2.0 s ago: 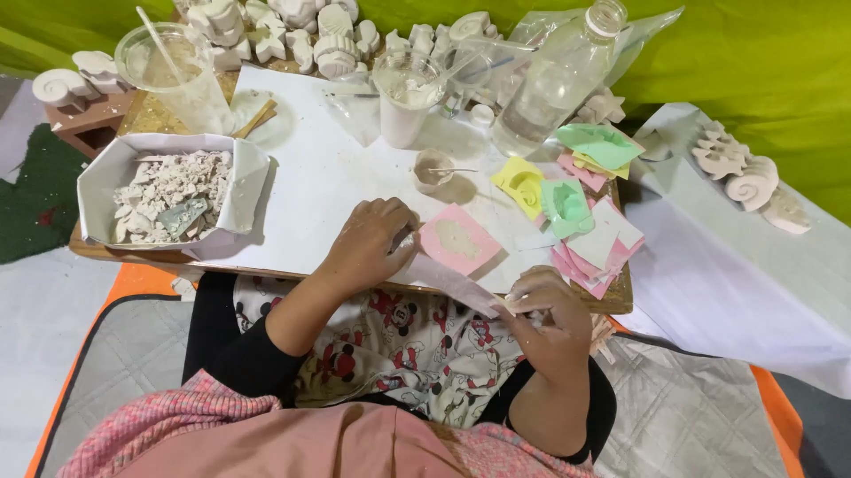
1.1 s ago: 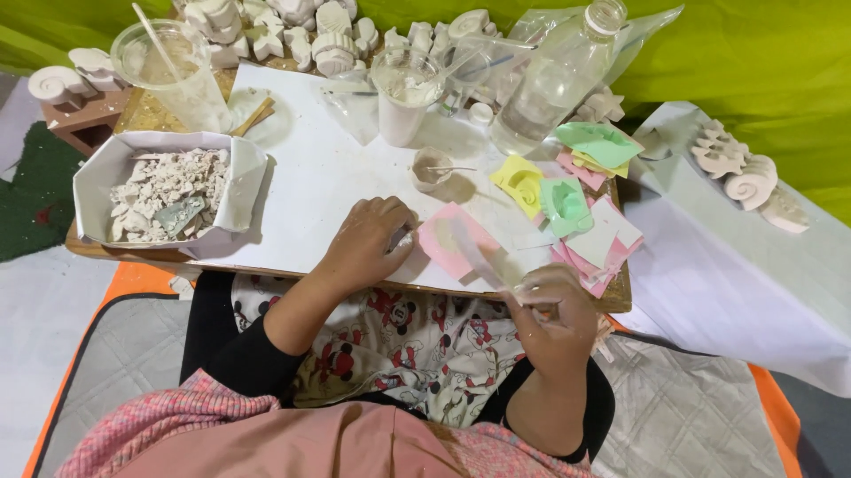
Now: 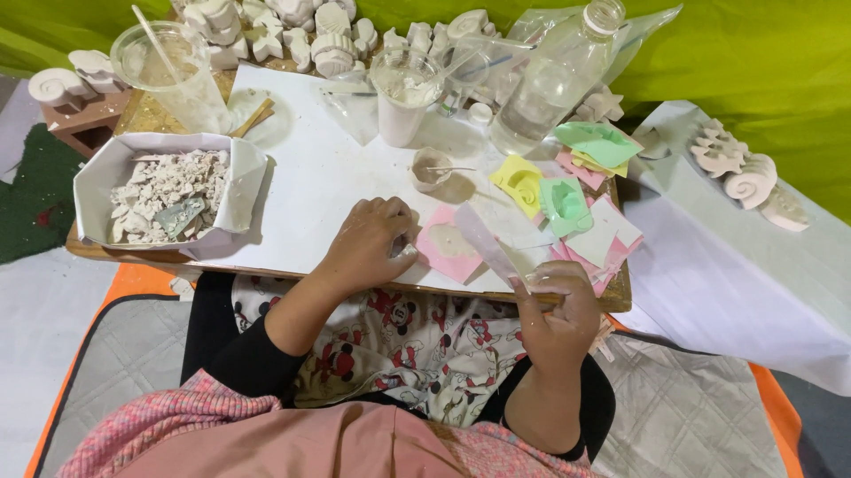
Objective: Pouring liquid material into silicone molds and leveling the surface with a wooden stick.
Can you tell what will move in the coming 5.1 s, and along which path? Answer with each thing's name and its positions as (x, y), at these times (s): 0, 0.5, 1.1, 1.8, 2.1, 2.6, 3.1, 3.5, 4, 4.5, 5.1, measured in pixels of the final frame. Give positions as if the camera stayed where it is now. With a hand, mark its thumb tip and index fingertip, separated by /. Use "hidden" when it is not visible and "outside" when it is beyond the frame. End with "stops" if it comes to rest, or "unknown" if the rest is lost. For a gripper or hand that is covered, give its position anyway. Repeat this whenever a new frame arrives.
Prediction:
white paper square: (488, 247) (475, 254) (492, 244) (486, 252) (505, 258) (513, 244) (479, 255) (519, 239) (525, 238) (506, 244) (458, 238)
pink silicone mold: (452, 243) (452, 243) (452, 243) (452, 243) (452, 243) (452, 243) (452, 243) (452, 243) (458, 242) (448, 242) (433, 258)
left hand: (417, 250)/(408, 247) (416, 243)/(412, 240) (419, 240)/(415, 239) (418, 242)/(414, 243) (417, 244)/(413, 242) (418, 242)/(413, 243) (426, 247)/(407, 251) (426, 253)/(404, 255) (427, 267)/(408, 254) (422, 266)/(407, 257) (418, 262)/(426, 199)
right hand: (515, 271)/(535, 291) (519, 268)/(536, 288) (519, 263)/(540, 285) (507, 281)/(521, 305) (510, 282)/(526, 301) (523, 263)/(539, 286) (517, 271)/(536, 291) (549, 259)/(567, 287) (551, 260)/(569, 287) (543, 259)/(567, 271) (492, 243)/(510, 242)

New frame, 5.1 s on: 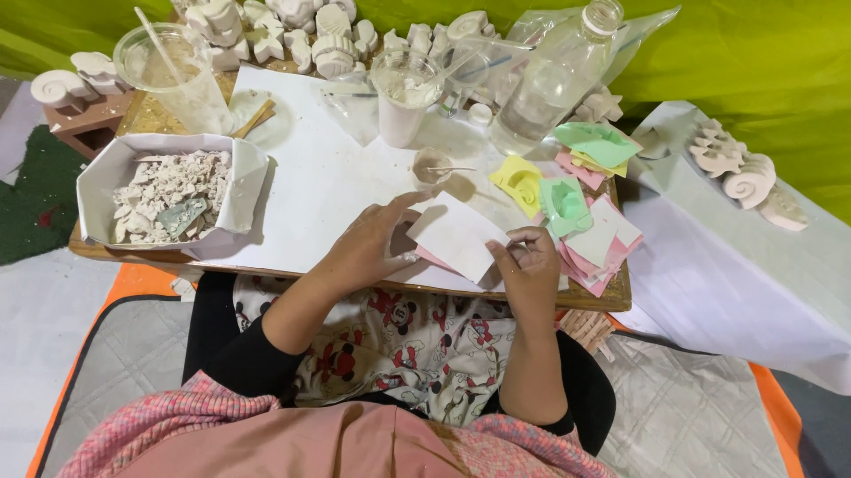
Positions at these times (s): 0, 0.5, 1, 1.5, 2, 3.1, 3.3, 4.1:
white paper square: (459, 236) (461, 239) (444, 226) (448, 231) (464, 200) hidden hidden hidden
pink silicone mold: (433, 256) (433, 256) (432, 250) (445, 247) (469, 235) (714, 207) (718, 194) (719, 183)
left hand: (419, 261)/(426, 198) (418, 263)/(432, 231) (421, 254)/(408, 224) (437, 267)/(433, 255) (421, 275)/(451, 258) (456, 252)/(463, 241) stops
right hand: (493, 242)/(511, 240) (467, 251)/(494, 221) (440, 259)/(432, 227) (454, 248)/(443, 224) (493, 236)/(483, 220) (727, 211)/(750, 202) (736, 183)/(766, 194) (730, 180)/(774, 181)

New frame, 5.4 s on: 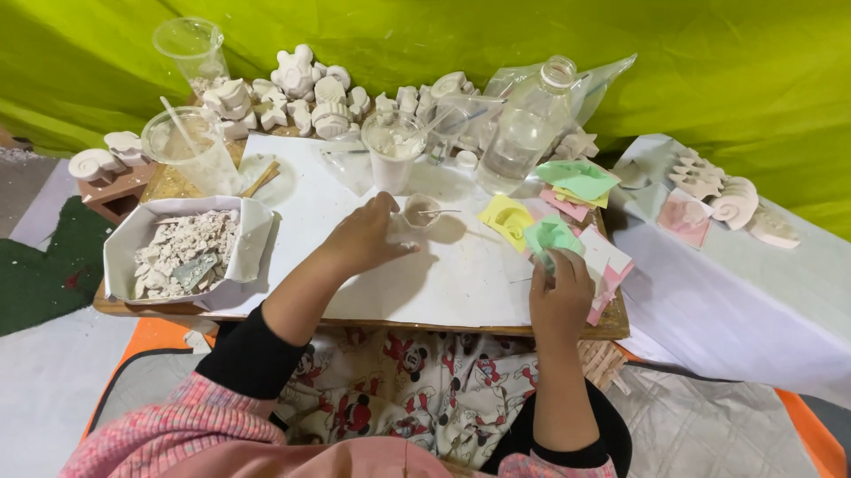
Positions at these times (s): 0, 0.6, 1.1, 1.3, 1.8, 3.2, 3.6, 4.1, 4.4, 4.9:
green silicone shell mold: (553, 242) (449, 253) (417, 230) stops
small mixing cup: (422, 212) (421, 207) (430, 198) (431, 201) (437, 188) (428, 183) stops
thin stirring stick: (441, 211) (441, 211) (450, 183) (454, 188) (455, 179) (441, 174) stops
clear plastic water bottle: (525, 130) (525, 130) (525, 130) (525, 130) (504, 123) (492, 133) stops
left hand: (410, 247)/(393, 214) (425, 231)/(414, 193) (424, 216)/(418, 187) (424, 215)/(418, 187) (429, 201)/(431, 171) (441, 188)/(427, 157) stops
right hand: (536, 259)/(546, 250) (444, 288)/(443, 260) (518, 103)/(553, 86) (493, 121)/(517, 106) (461, 152)/(529, 125) (467, 144)/(498, 127) (468, 140)/(489, 126) (470, 138)/(494, 124) stops

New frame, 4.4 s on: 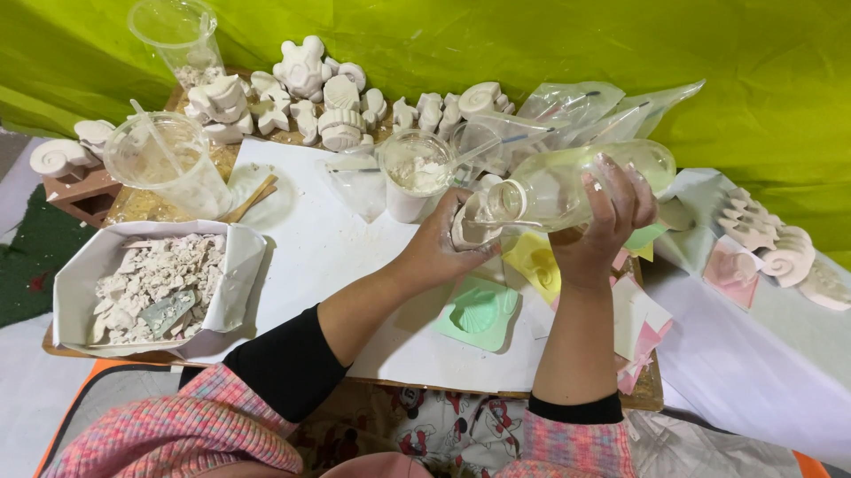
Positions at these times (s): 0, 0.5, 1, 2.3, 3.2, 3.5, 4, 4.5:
thin stirring stick: (504, 223) (503, 223) (503, 222) (502, 221) (498, 216) (497, 217) (490, 218) (475, 215)
clear plastic water bottle: (581, 185) (580, 185) (577, 186) (577, 167) (594, 158) stops
left hand: (503, 245)/(479, 209) (504, 247)/(480, 209) (501, 245)/(477, 209) (503, 252)/(486, 209) (480, 256)/(475, 208) (482, 251)/(476, 207) (471, 251)/(478, 211) (467, 254)/(477, 216)
right hand: (545, 184)/(579, 177) (549, 182)/(578, 176) (544, 184)/(574, 177) (530, 189)/(619, 158) (578, 182)/(622, 162) (494, 222)/(492, 200) (502, 205)/(487, 211) (484, 204)/(469, 207)

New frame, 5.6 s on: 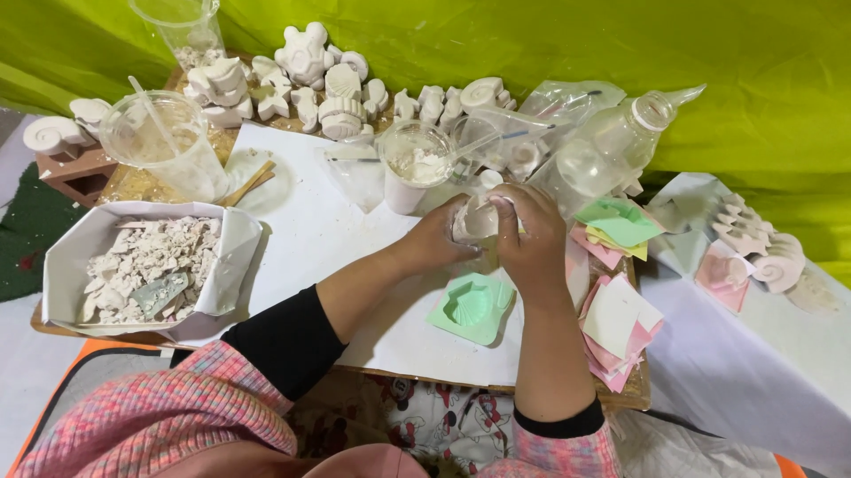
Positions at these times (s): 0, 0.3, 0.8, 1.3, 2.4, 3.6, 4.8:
thin stirring stick: (495, 203) (496, 211) (505, 208) (496, 209) (512, 210) (513, 210) (491, 206)
right hand: (499, 193)/(486, 194) (497, 201)/(486, 207) (518, 192)/(506, 195) (512, 196)/(495, 201) (521, 194)/(505, 201) (534, 187)/(517, 195) (493, 197)/(483, 192)

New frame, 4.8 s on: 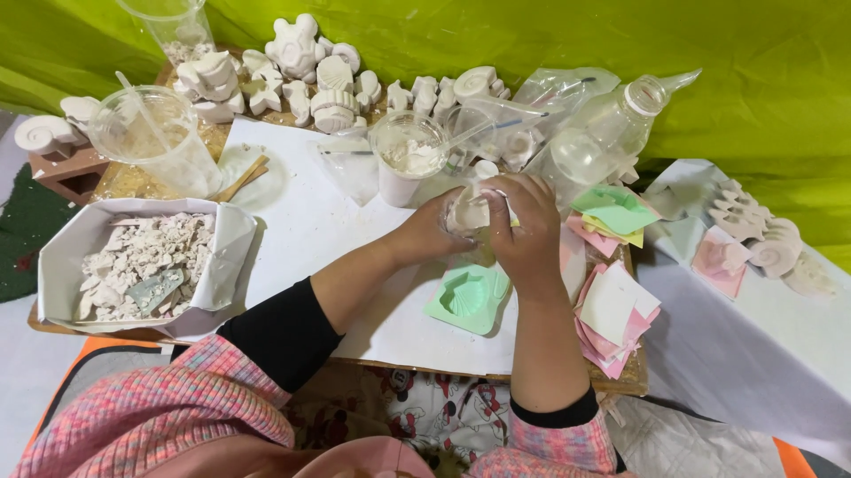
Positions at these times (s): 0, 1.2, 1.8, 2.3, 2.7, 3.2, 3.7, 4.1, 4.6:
thin stirring stick: (485, 197) (496, 203) (509, 201) (510, 199) (510, 198) (515, 198) (497, 189) (488, 195) (486, 204)
right hand: (487, 187)/(477, 183) (505, 187)/(493, 188) (520, 183)/(507, 185) (518, 184)/(504, 179) (531, 182)/(521, 165) (541, 179)/(533, 157) (503, 181)/(497, 168) (484, 190)/(471, 185) (480, 198)/(464, 194)

